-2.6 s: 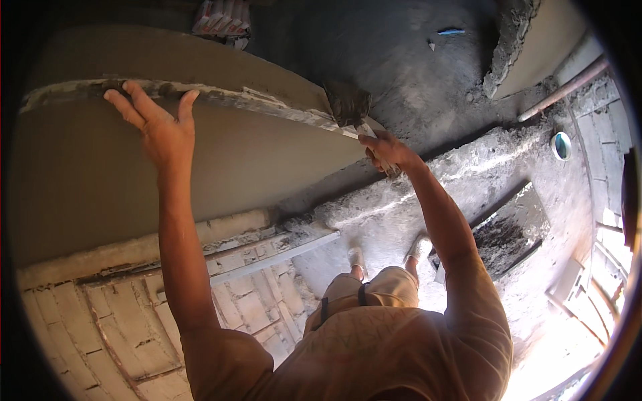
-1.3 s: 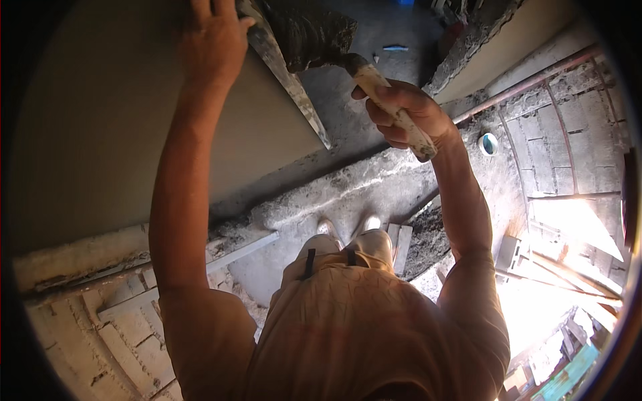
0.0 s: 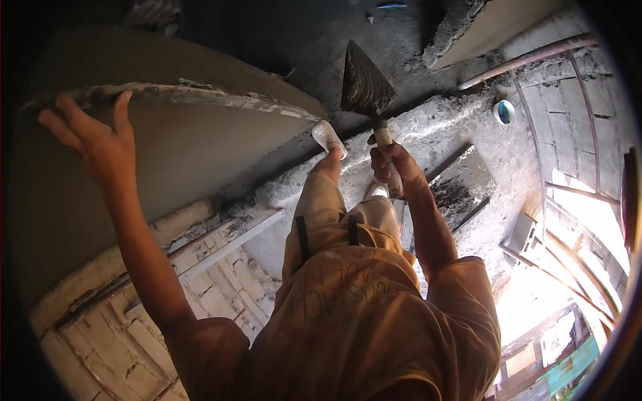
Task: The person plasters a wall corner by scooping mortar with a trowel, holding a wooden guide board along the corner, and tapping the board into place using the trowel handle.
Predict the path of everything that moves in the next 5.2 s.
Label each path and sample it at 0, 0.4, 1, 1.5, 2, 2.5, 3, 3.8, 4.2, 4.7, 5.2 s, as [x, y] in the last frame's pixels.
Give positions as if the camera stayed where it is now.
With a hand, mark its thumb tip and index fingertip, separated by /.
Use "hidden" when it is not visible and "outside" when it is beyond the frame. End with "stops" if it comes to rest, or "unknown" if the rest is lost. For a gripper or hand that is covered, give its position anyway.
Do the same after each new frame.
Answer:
pointed trowel with pale wooden handle: [378, 118] [331, 112] [315, 111] [267, 119] [261, 145] [302, 105] [285, 115] [282, 135] [262, 97] [204, 115] [367, 116]
long mortar-stained guide board: [166, 93] [158, 94] [175, 117] [173, 133] [182, 124] [148, 97] [128, 94] [115, 97] [98, 95] [101, 96] [182, 94]
left hand: [131, 87]/[64, 90] [127, 95]/[60, 99] [95, 121]/[34, 144] [85, 133]/[29, 152] [91, 122]/[31, 138] [124, 105]/[57, 107] [132, 93]/[66, 90] [132, 93]/[69, 91] [132, 92]/[69, 91] [136, 92]/[78, 88] [213, 96]/[167, 85]
right hand: [386, 148]/[372, 141] [327, 147]/[325, 143] [310, 137]/[305, 133] [274, 147]/[279, 135] [275, 177]/[280, 166] [300, 125]/[307, 129] [283, 148]/[288, 144] [292, 187]/[295, 175] [267, 131]/[270, 127] [227, 171]/[221, 146] [380, 159]/[368, 152]

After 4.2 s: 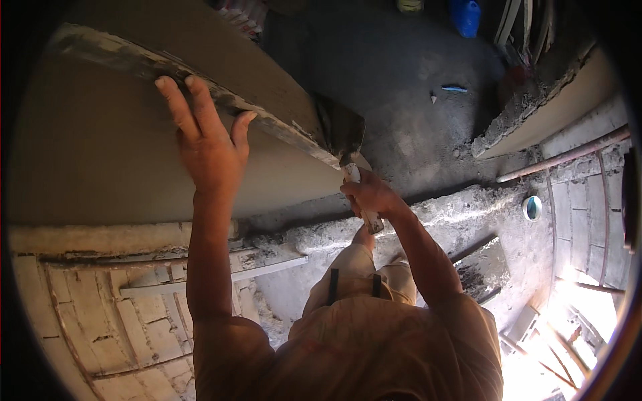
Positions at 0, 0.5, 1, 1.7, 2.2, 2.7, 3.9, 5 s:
pointed trowel with pale wooden handle: [347, 158] [317, 166] [430, 203] [415, 217] [413, 188] [402, 183] [361, 181] [379, 185]
long mortar-stained guide board: [221, 95] [223, 98] [284, 129] [331, 166] [355, 171] hidden [347, 169] [352, 177]
left hand: [251, 111]/[194, 73] [254, 112]/[206, 77] [308, 142]/[277, 116] [340, 172]/[320, 154] [336, 159]/[324, 145] unknown
right hand: [344, 189]/[346, 187] [326, 220]/[321, 196] [432, 240]/[421, 232] [407, 237]/[406, 238] [408, 204]/[408, 205] [397, 196]/[396, 196] [355, 199]/[362, 193] [373, 192]/[374, 194]

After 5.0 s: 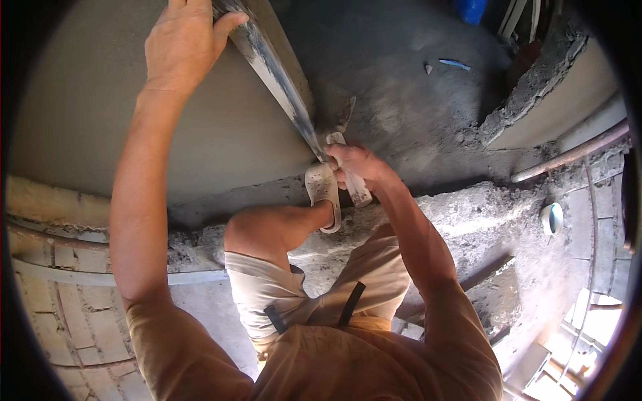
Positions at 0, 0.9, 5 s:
pointed trowel with pale wooden handle: [339, 138] [331, 114] [475, 311]
long mortar-stained guide board: [261, 58] [267, 58] [281, 91]
left hand: [231, 22]/outside [230, 21]/outside [217, 4]/outside
right hand: [326, 149]/[327, 157] [320, 147]/[322, 143] [474, 319]/[466, 316]

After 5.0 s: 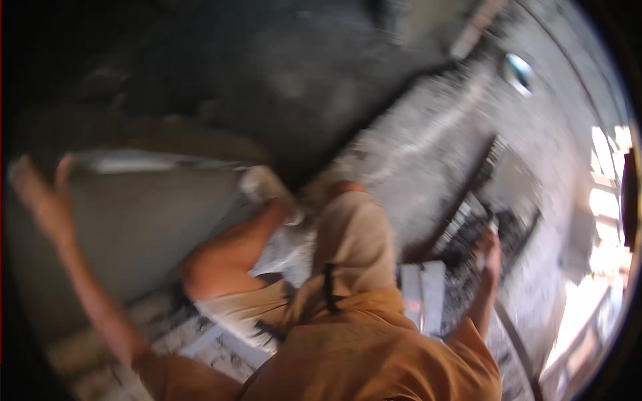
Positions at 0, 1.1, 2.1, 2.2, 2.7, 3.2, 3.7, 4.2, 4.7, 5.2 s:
pointed trowel with pale wooden handle: [491, 221] [159, 155] [235, 139] [218, 136] [120, 128] [75, 139] [70, 109] [84, 153] [154, 123] hidden
long mortar-stained guide board: [140, 161] [82, 157] [102, 155] [98, 160] [94, 152] [92, 156] [80, 152] [59, 151] [84, 150] [77, 145]
left hand: [59, 155]/[24, 154] [75, 143]/[31, 143] [80, 149]/[34, 138] [79, 152]/[32, 141] [81, 140]/[40, 131] [79, 142]/[38, 133] [80, 146]/[41, 138] stops
right hand: [493, 229]/[484, 231] [172, 204]/[167, 180] [234, 166]/[240, 162] [218, 165]/[224, 161] [115, 159]/[130, 155] [74, 182]/[89, 167] [74, 143]/[85, 126] [100, 216]/[101, 181] [148, 142]/[161, 144] unknown

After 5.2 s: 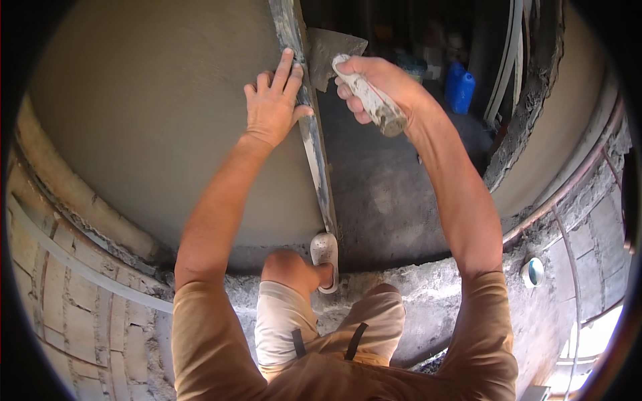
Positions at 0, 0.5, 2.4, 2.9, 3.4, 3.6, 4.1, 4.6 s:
pointed trowel with pale wooden handle: [341, 64] [347, 6] [462, 380] [462, 380] [462, 380] hidden hidden hidden
long mortar-stained guide board: [306, 108] [307, 111] hidden hidden [329, 164] [310, 137] [310, 131] [310, 130]
rectangular plastering float: hidden hidden [425, 373] [478, 351] [488, 345] [482, 277] [336, 177] [320, 115]
right hand: [338, 64]/[339, 79] outside/[353, 10] outside outside [496, 358]/[493, 359] [489, 289]/[485, 288] [346, 181]/[344, 180] [323, 108]/[323, 110]

